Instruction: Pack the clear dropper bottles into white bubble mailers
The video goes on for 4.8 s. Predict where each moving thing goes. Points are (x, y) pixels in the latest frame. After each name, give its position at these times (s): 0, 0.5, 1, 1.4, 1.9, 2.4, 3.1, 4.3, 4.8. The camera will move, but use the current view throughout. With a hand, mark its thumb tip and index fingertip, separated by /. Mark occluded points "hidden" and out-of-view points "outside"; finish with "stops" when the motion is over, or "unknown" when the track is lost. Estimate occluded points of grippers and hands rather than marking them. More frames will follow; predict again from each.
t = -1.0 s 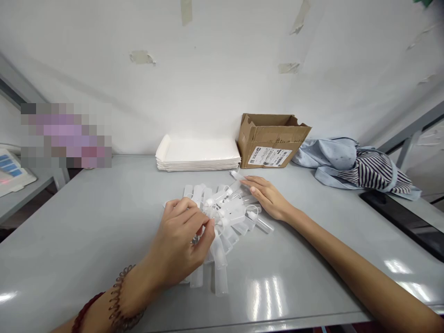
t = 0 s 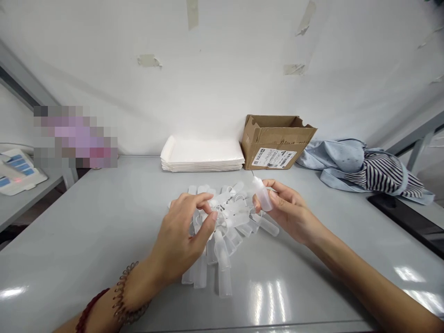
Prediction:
clear dropper bottle: (262, 195) (260, 209) (252, 224) (248, 229) (248, 230) (247, 230) (249, 229) stops
left hand: (211, 213)/(214, 202) (214, 215)/(221, 209) (214, 217)/(223, 216) (214, 219)/(225, 218) (215, 218)/(226, 218) (215, 218)/(226, 218) (217, 221)/(227, 221) stops
right hand: (267, 192)/(261, 192) (267, 208)/(257, 204) (258, 220)/(251, 218) (252, 225)/(247, 226) (252, 226)/(247, 228) (252, 225)/(246, 227) (253, 223)/(248, 227) (255, 223)/(251, 228) (256, 222)/(251, 226)

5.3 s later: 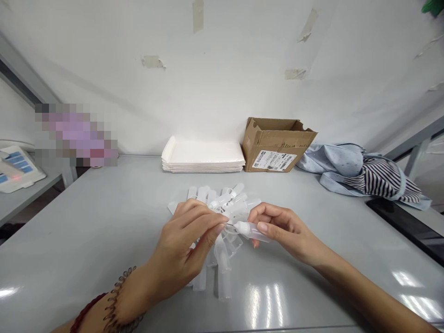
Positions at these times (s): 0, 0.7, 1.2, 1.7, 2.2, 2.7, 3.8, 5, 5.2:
left hand: (219, 226)/(231, 226) (219, 226)/(231, 225) (218, 227)/(230, 226) (218, 226)/(230, 225) (217, 227)/(230, 227) (217, 226)/(230, 226) (218, 228)/(228, 233) stops
right hand: (256, 223)/(252, 229) (256, 223)/(251, 228) (256, 223)/(251, 228) (255, 221)/(248, 228) (254, 222)/(240, 225) (253, 223)/(239, 223) (249, 225)/(236, 226) (254, 227)/(241, 223) (256, 228)/(244, 222)

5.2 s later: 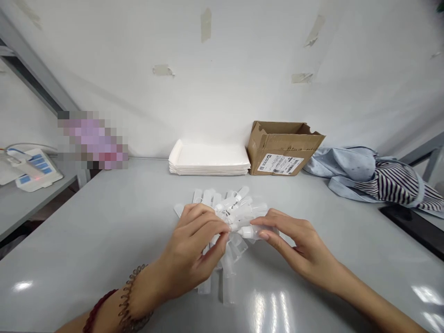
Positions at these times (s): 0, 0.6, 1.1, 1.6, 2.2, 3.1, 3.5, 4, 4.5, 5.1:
clear dropper bottle: (255, 232) (254, 229) (253, 232) (254, 234) (253, 235) (255, 234) (261, 215) (277, 238) stops
white bubble mailer: (210, 154) (210, 154) (210, 154) (210, 154) (210, 154) (210, 154) (210, 154) (210, 154) (212, 159) (218, 157)
left hand: (224, 232)/(232, 238) (222, 227)/(230, 235) (223, 229)/(230, 237) (223, 231)/(231, 239) (223, 233)/(232, 241) (214, 228)/(221, 239) (192, 196)/(197, 201) (176, 153)/(171, 147) (172, 156)/(167, 151) (167, 157)/(169, 159)
right hand: (262, 233)/(249, 226) (262, 233)/(250, 225) (262, 235)/(250, 225) (261, 238)/(249, 228) (259, 239)/(248, 231) (258, 238)/(249, 228) (255, 214)/(247, 204) (260, 211)/(251, 205) (274, 205)/(266, 205) (275, 207)/(269, 207)

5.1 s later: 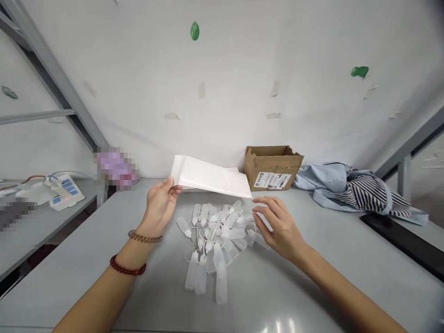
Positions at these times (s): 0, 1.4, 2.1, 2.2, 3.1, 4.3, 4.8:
white bubble mailer: (211, 177) (278, 215) (277, 227) (277, 227) (274, 240) (278, 242) (273, 231)
clear dropper bottle: hidden (228, 233) (222, 230) (220, 230) (241, 236) hidden hidden
left hand: (173, 178)/(176, 179) (223, 215)/(222, 227) (222, 234)/(220, 233) (220, 235)/(218, 232) (222, 222)/(233, 217) (234, 239)/(244, 239) (211, 216)/(209, 216)
right hand: (257, 215)/(252, 215) (263, 221)/(257, 199) (257, 235)/(249, 200) (256, 236)/(249, 201) (254, 247)/(243, 209) (249, 248)/(238, 215) (254, 233)/(253, 201)

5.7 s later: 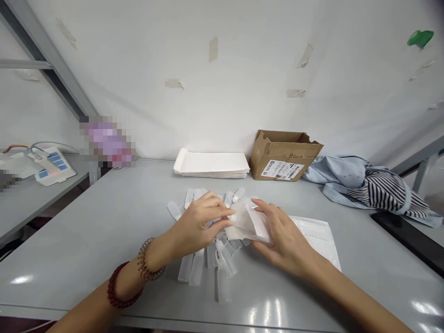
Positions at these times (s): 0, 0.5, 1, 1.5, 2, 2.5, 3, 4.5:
white bubble mailer: (284, 234) (288, 239) (283, 235) (274, 231) (265, 220) (257, 218) (260, 219) (278, 222)
left hand: (232, 220)/(240, 219) (241, 234)/(252, 238) (246, 238)/(249, 256) (231, 216)/(220, 230) (223, 207)/(216, 221) (223, 207)/(217, 221) (227, 207)/(223, 223) (243, 236)/(248, 231)
right hand: (256, 234)/(251, 203) (254, 244)/(245, 210) (252, 243)/(246, 210) (254, 238)/(247, 203) (254, 233)/(234, 219) (254, 231)/(237, 215) (253, 234)/(234, 222) (264, 235)/(257, 229)

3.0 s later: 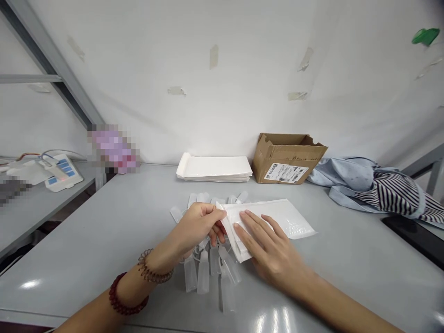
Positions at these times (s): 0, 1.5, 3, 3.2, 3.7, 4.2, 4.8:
white bubble mailer: (264, 225) (288, 231) (295, 196) (294, 195) (291, 195) (294, 192) (294, 192)
left hand: (230, 212)/(226, 229) (247, 243)/(252, 237) (266, 195)/(262, 194) (266, 197)/(260, 195) (252, 193)/(250, 194) (238, 199)/(237, 207) (204, 175)/(205, 178)
right hand: (257, 240)/(237, 227) (269, 242)/(261, 236) (270, 205)/(272, 189) (272, 205)/(271, 188) (269, 209)/(273, 192) (271, 218)/(269, 216) (270, 208)/(268, 208)

